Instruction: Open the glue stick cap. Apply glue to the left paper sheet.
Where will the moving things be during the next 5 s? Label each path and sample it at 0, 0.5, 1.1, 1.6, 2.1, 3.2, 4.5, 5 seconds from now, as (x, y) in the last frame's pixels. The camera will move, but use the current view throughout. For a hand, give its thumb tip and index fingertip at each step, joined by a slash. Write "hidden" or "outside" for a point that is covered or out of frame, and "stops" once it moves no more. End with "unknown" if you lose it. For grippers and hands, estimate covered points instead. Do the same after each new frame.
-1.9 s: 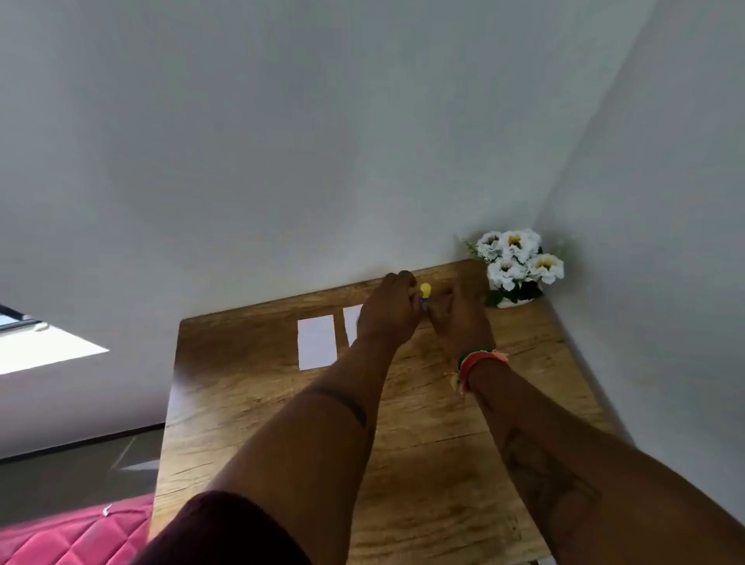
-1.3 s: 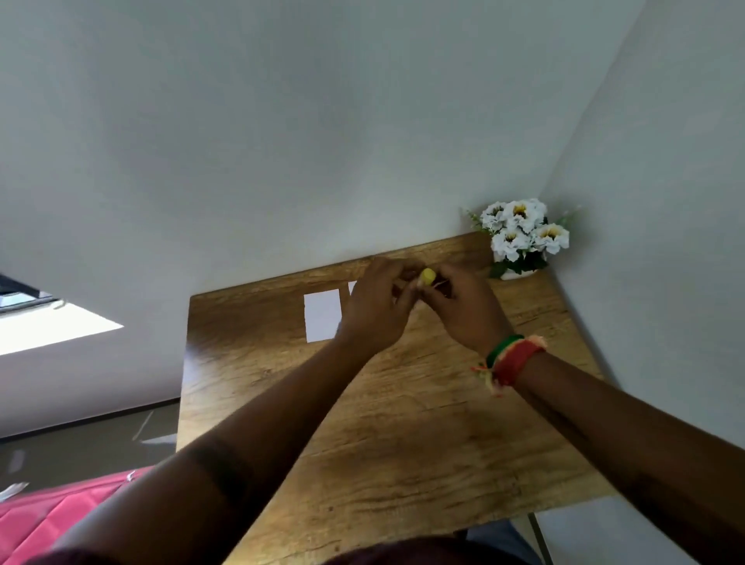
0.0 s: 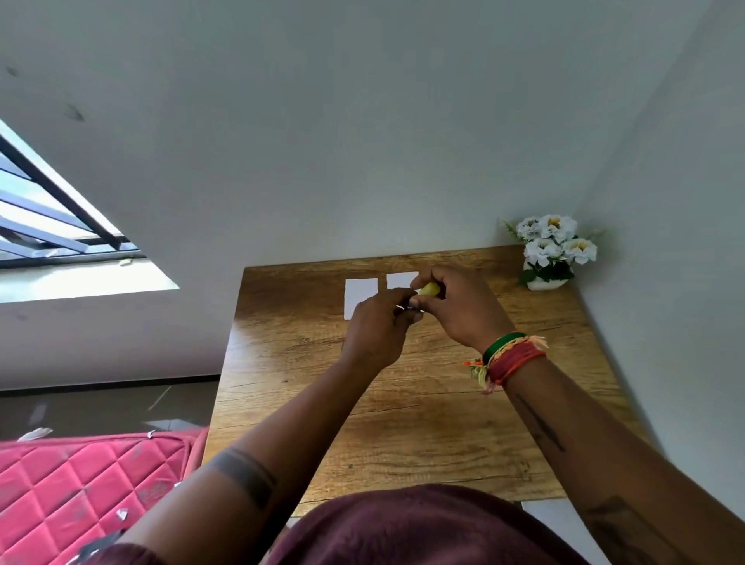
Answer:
blue glue stick: (413, 304) (423, 300) (433, 294) (421, 266) (416, 257) (416, 250) (413, 256) (406, 251)
yellow glue stick cap: (430, 289) (468, 289) (468, 310) hidden hidden hidden hidden hidden
left hand: (415, 311)/(419, 299) (424, 307)/(417, 291) (435, 297)/(430, 286) (426, 265)/(417, 262) (421, 258)/(414, 253) (423, 249)/(416, 247) (415, 252)/(411, 249) (400, 257)/(412, 249)
right hand: (412, 297)/(415, 284) (461, 292)/(462, 281) (464, 313)/(469, 294) (413, 288)/(419, 282) (418, 278)/(411, 275) (430, 261)/(411, 262) (429, 264)/(403, 273) (412, 266)/(403, 264)

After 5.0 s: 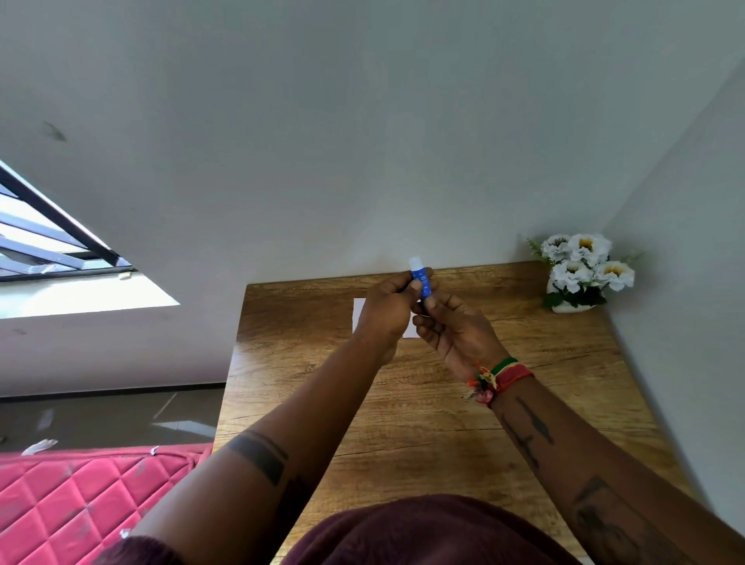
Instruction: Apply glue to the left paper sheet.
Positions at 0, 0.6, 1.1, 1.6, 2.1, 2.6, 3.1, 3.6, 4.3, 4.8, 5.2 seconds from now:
blue glue stick: (421, 281) (416, 292) (398, 290) (391, 297) (392, 327) (390, 326) (392, 319) (398, 321) (399, 343) (414, 329) (399, 320)
small white paper sheet: (359, 313) (359, 313) (359, 313) (359, 313) (367, 313) (366, 334) (371, 342) (373, 340) (372, 341) (382, 344) (379, 345)
left hand: (415, 286)/(428, 277) (371, 303)/(380, 293) (372, 332)/(373, 302) (374, 332)/(372, 302) (365, 332)/(370, 303) (361, 344)/(352, 328) (369, 354)/(364, 331) (367, 353)/(366, 337) (367, 355)/(368, 329) (377, 359)/(367, 339) (374, 357)/(377, 337)
right hand: (428, 299)/(418, 295) (417, 296)/(414, 293) (394, 294)/(397, 290) (388, 302)/(387, 292) (388, 329)/(387, 322) (387, 328)/(389, 325) (391, 325)/(389, 316) (396, 326)/(394, 314) (393, 345)/(392, 335) (411, 334)/(406, 323) (398, 324)/(397, 313)

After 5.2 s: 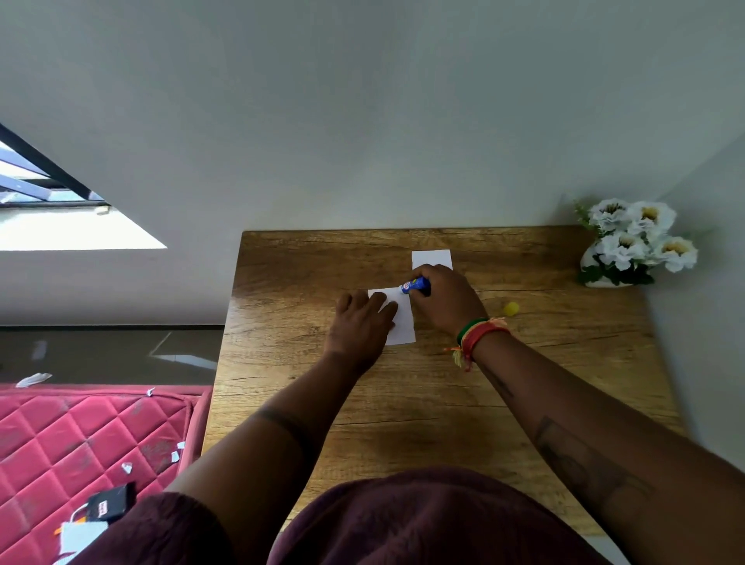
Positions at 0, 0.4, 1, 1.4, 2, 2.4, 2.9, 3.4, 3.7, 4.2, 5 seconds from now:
blue glue stick: (416, 285) (413, 301) (434, 309) (427, 310) (421, 326) (402, 311) (415, 314) (401, 304) (415, 291) (427, 283) (440, 285)
small white paper sheet: (397, 317) (397, 317) (400, 313) (402, 322) (401, 321) (386, 323) (389, 317) (385, 319) (396, 320) (405, 320) (426, 323)
left hand: (386, 323)/(389, 302) (387, 325)/(387, 305) (387, 321)/(383, 302) (391, 324)/(375, 309) (390, 318)/(375, 306) (369, 305)/(371, 307) (369, 314)/(374, 307) (367, 316)/(376, 305) (377, 318)/(374, 307) (392, 310)/(385, 306) (441, 276)/(433, 267)
right hand: (415, 290)/(414, 277) (410, 303)/(407, 292) (430, 318)/(425, 304) (424, 315)/(421, 302) (414, 330)/(413, 319) (400, 317)/(393, 305) (412, 317)/(412, 311) (402, 302)/(396, 297) (416, 296)/(413, 285) (427, 294)/(429, 281) (460, 282)/(455, 286)

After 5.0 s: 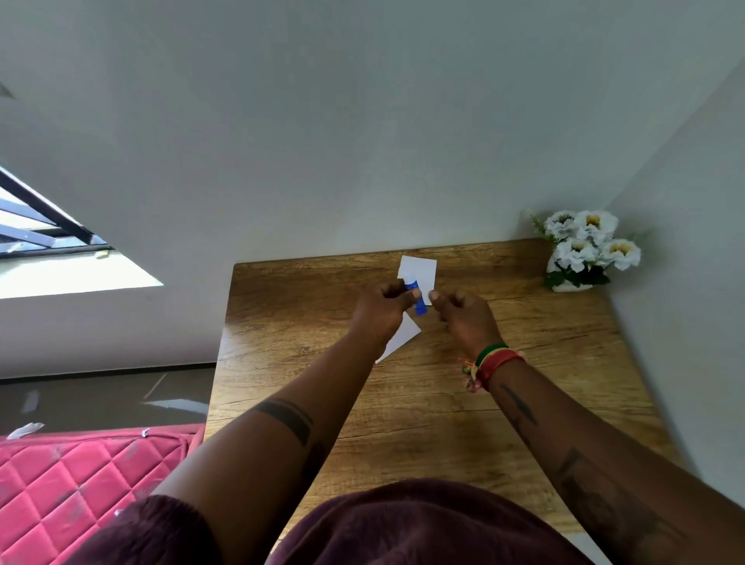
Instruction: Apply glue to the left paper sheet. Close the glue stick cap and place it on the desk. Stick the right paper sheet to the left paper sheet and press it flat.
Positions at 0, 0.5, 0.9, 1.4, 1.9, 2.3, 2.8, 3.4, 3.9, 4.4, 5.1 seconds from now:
blue glue stick: (417, 297) (426, 306) (415, 313) (475, 339) (449, 346) (462, 318) (502, 293) stops
yellow glue stick cap: (478, 316) (473, 315) (473, 316) (502, 335) hidden hidden hidden hidden (503, 334) stops
small white paper sheet: (418, 275) (418, 275) (418, 275) (418, 275) (418, 275) (418, 275) (418, 275) (418, 275) (416, 279) (424, 277) (393, 324)
left hand: (416, 288)/(409, 282) (432, 300)/(421, 288) (420, 309)/(413, 295) (481, 349)/(477, 335) (443, 351)/(444, 327) (466, 322)/(464, 315) (467, 305)/(460, 287) (460, 309)/(455, 294) (394, 304)/(396, 300) (398, 294)/(403, 300) (374, 320)/(369, 321)
right hand: (434, 293)/(430, 297) (478, 319)/(472, 307) (480, 323)/(471, 308) (510, 352)/(498, 321) (488, 296)/(477, 279) (475, 328)/(465, 314) (497, 303)/(499, 301) (480, 304)/(504, 298) (431, 306)/(426, 284) (427, 289)/(430, 285) (413, 306)/(413, 306)

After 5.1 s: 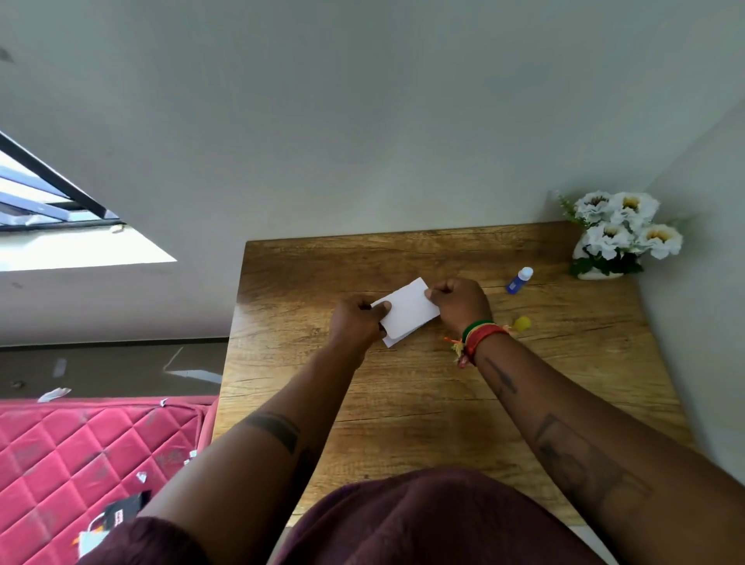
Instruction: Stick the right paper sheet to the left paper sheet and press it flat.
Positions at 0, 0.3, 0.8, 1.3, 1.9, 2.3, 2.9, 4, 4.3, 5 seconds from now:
small white paper sheet: (406, 309) (403, 318) (399, 315) (401, 316) (400, 316) (398, 315) (397, 314) (391, 312) (392, 311) (399, 310)
left hand: (386, 304)/(382, 305) (382, 321)/(374, 315) (377, 315)/(365, 310) (377, 316)/(365, 309) (375, 315)/(367, 309) (374, 312)/(369, 308) (395, 336)/(376, 298) (396, 352)/(361, 307) (403, 367)/(371, 323) (399, 350)/(385, 306)
right hand: (428, 290)/(428, 290) (424, 302)/(425, 303) (418, 295)/(419, 297) (422, 295)/(423, 298) (422, 294)/(422, 298) (418, 298)/(425, 289) (417, 315)/(418, 288) (412, 333)/(414, 293) (412, 331)/(413, 293) (413, 334)/(433, 290)

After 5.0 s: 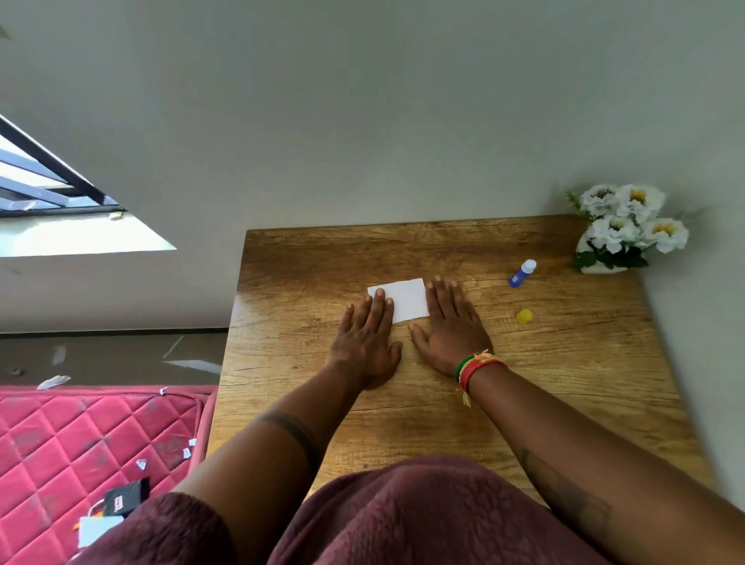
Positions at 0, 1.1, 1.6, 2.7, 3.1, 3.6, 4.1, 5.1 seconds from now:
small white paper sheet: (400, 301) (401, 299) (402, 299) (403, 296) (406, 295) (405, 296) (408, 295) (414, 288)
left hand: (400, 341)/(386, 297) (398, 326)/(389, 296) (400, 329)/(389, 294) (411, 348)/(389, 304) (403, 326)/(382, 292) (391, 317)/(385, 285) (393, 317)/(386, 284) (404, 335)/(383, 299)
right hand: (414, 325)/(435, 281) (412, 313)/(427, 278) (417, 324)/(432, 286) (416, 337)/(432, 293) (417, 311)/(430, 299) (428, 310)/(430, 275) (448, 331)/(441, 304) (432, 323)/(439, 299)

